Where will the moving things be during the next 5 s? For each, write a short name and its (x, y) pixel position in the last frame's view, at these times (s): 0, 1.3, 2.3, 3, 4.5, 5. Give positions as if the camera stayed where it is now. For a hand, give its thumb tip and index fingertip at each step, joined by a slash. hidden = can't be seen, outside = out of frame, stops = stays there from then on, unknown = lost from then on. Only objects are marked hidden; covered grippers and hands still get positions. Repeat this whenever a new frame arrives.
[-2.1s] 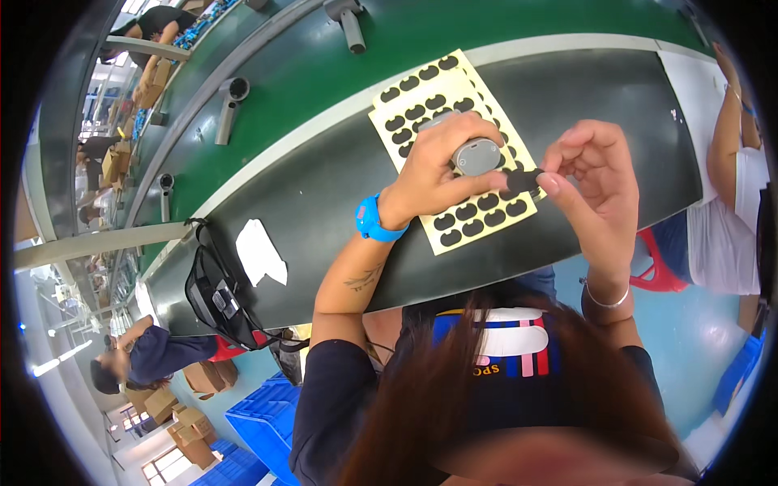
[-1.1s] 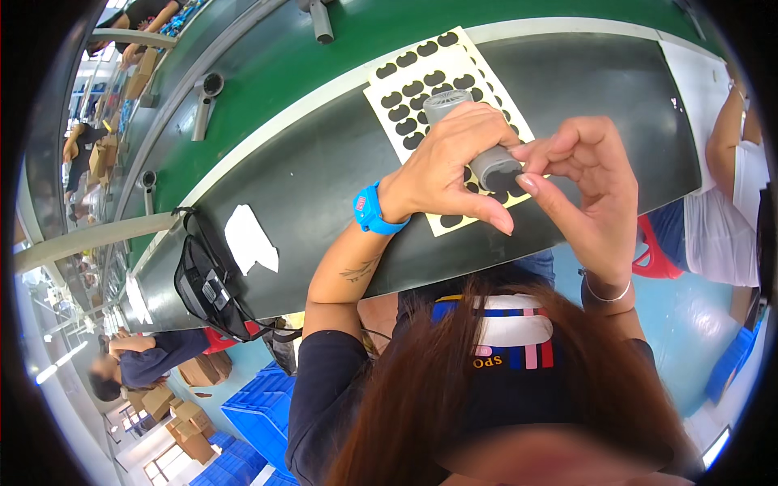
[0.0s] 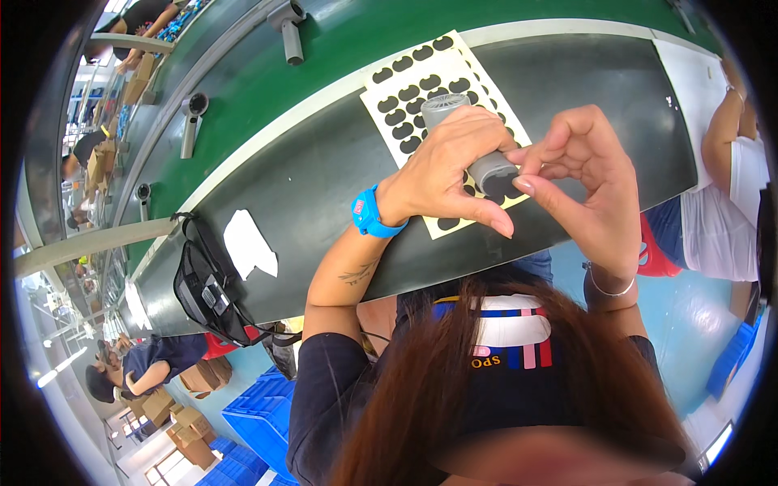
gray hair dryer housing: (470, 143) (481, 137) (491, 135) (469, 143) outside outside
black oval sticker: (500, 185) (504, 183) (508, 184) (487, 171) hidden hidden
left hand: (500, 255)/(503, 160) (512, 237)/(509, 162) (525, 217)/(512, 165) (507, 194)/(496, 164) (472, 158)/(441, 90) (479, 157)/(429, 71)
right hand: (525, 173)/(552, 144) (528, 178)/(553, 147) (539, 179)/(562, 140) (547, 131)/(568, 96) outside (461, 88)/(457, 75)

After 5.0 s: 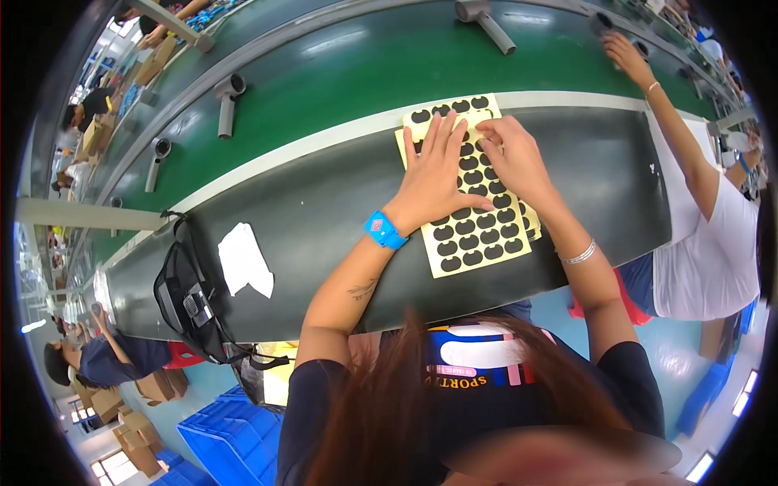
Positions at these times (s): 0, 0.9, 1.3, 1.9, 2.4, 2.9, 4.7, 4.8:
gray hair dryer housing: (648, 59) (648, 59) (587, 38) (524, 109) (498, 170) (508, 190) (525, 189) (527, 188)
black oval sticker: hidden hidden hidden (556, 55) (556, 135) (542, 226) (513, 231) (512, 230)
left hand: (492, 209)/(462, 124) (488, 206)/(457, 122) (489, 212)/(463, 129) (488, 168)/(477, 107) (482, 204)/(480, 166) (488, 235)/(488, 195) (491, 240)/(501, 209) (492, 240)/(502, 210)
right hand: (485, 144)/(484, 132) (543, 77)/(547, 72) (590, 56)/(614, 53) (521, 140)/(554, 80) (552, 179)/(565, 149) (557, 227)/(587, 193) (533, 228)/(557, 194) (532, 228)/(556, 193)

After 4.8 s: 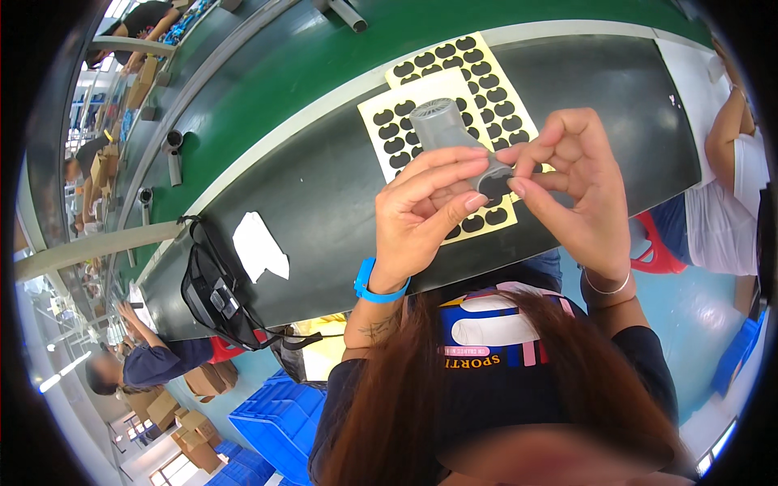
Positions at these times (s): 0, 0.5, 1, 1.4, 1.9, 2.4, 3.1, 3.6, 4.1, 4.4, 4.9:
gray hair dryer housing: (458, 143) (452, 146) (451, 147) (421, 152) (377, 130) outside outside stops
black oval sticker: (495, 186) (489, 187) (492, 187) (452, 174) (450, 196) hidden hidden hidden hidden hidden hidden
black oval sticker: hidden hidden hidden hidden hidden (402, 113) (402, 113) (429, 112) (467, 63) (473, 48) (481, 27)
yellow sheet of black stickers: (435, 160) (435, 160) (435, 160) (435, 160) (435, 160) (435, 160) (460, 168) (465, 155) stops
left hand: (477, 199)/(482, 163) (472, 200)/(475, 163) (477, 200)/(480, 164) (441, 188)/(439, 149) (428, 183)/(445, 168) (440, 161)/(421, 126) (446, 166)/(415, 132) (464, 171)/(430, 124) (457, 168)/(426, 123) (450, 166)/(420, 117) (430, 162)/(405, 115)
right hand: (520, 181)/(541, 135) (516, 183)/(535, 138) (521, 182)/(532, 138) (472, 174)/(435, 135) (457, 162)/(420, 142) outside (487, 118)/(468, 98) (447, 114)/(449, 105) (476, 79)/(482, 66) (473, 121)/(484, 67) (476, 106)/(482, 53)

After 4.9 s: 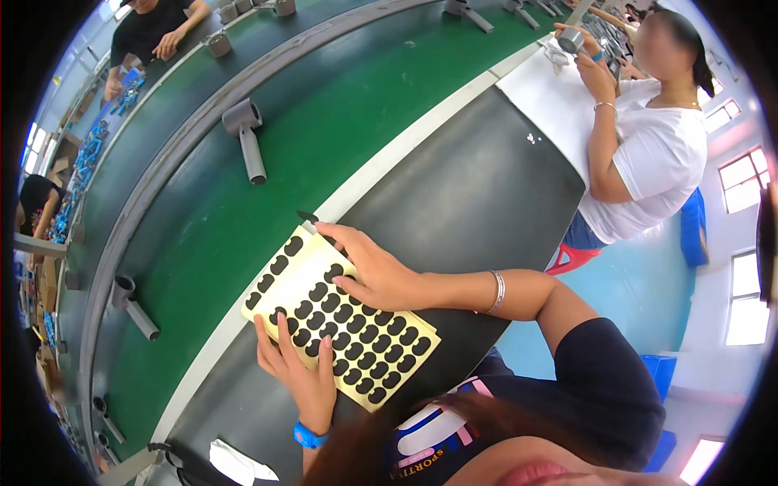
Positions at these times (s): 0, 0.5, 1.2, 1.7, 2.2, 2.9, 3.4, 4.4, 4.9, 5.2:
gray hair dryer housing: (247, 136) (247, 136) (247, 136) (247, 136) (247, 136) (247, 136) (247, 136) (247, 136) (247, 136) (146, 251)
black oval sticker: (308, 216) (307, 227) (306, 229) (308, 234) (308, 236) (327, 213) (322, 221) (311, 239) (318, 229) (323, 228)
left hand: (323, 344)/(282, 317) (303, 346)/(257, 324) (294, 350)/(251, 334) (295, 335)/(272, 306) (297, 335)/(274, 314) (279, 330)/(257, 310) (259, 309)/(243, 294) (281, 318)/(259, 304) (226, 300)/(202, 288) (192, 264)/(172, 247)
right hand: (339, 279)/(323, 225) (341, 286)/(322, 240) (339, 284)/(321, 241) (340, 286)/(323, 246) (340, 289)/(323, 247) (336, 259)/(323, 214) (320, 256)/(302, 206) (335, 263)/(326, 221) (347, 252)/(344, 208) (353, 256)/(348, 215)

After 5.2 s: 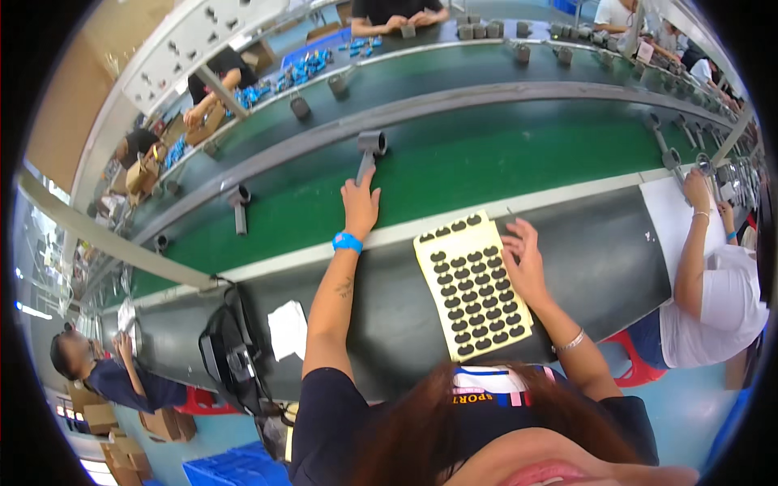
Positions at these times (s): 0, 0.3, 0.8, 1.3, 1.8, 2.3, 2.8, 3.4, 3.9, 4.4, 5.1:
gray hair dryer housing: (370, 154) (373, 143) (379, 138) (442, 121) stops
black oval sticker: (512, 213) (510, 211) (509, 212) (506, 215) (521, 207) (369, 303) (363, 322) (361, 325) (585, 283) (721, 226) (685, 190)
left hand: (376, 191)/(370, 169) (388, 165)/(386, 150) (380, 173)/(382, 156) (353, 184)/(352, 165) (480, 258)/(485, 241) (498, 268)/(505, 264) (497, 272)/(505, 267) (498, 278)/(508, 279) (485, 266)/(494, 263) (481, 250)/(489, 249) (510, 245)/(519, 245)
right hand: (506, 250)/(518, 221) (507, 250)/(519, 220) (507, 250)/(517, 222) (503, 251)/(514, 224) (506, 246)/(526, 218) (413, 329)/(382, 304) (403, 337)/(374, 320) (415, 338)/(375, 325) (488, 263)/(475, 246) (719, 230)/(711, 220) (700, 201)/(690, 196)

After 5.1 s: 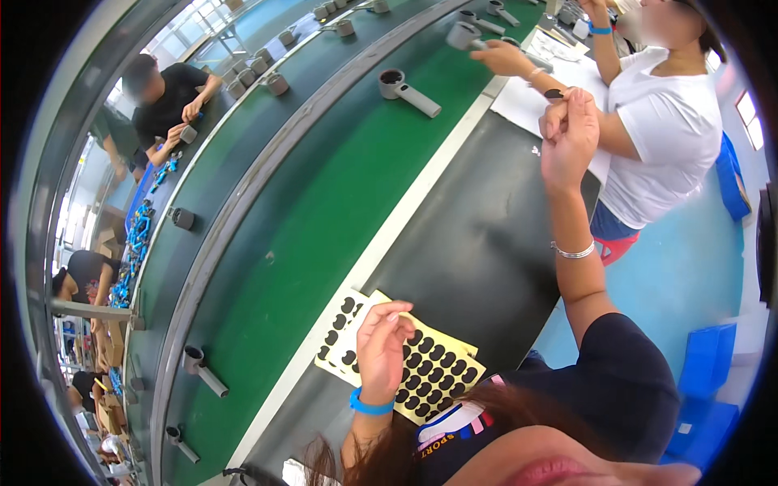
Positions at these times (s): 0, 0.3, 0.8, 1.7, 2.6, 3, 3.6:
gray hair dryer housing: (407, 92) (407, 92) (399, 102) (351, 265) (339, 337) (318, 400) (344, 403)
black oval sticker: (553, 94) hidden hidden hidden hidden (390, 327) (365, 293)
left hand: (392, 317)/(402, 308) (429, 317)/(440, 308) (363, 366)/(371, 354) (375, 272)/(356, 237) (360, 333)/(338, 307) (349, 397)/(322, 388) (376, 394)/(353, 383)
right hand: (581, 93)/(563, 95) (541, 120)/(522, 124) (420, 121)/(442, 93) (347, 300)/(320, 258) (395, 390)/(369, 352) (402, 330)/(400, 319) (373, 293)/(372, 289)

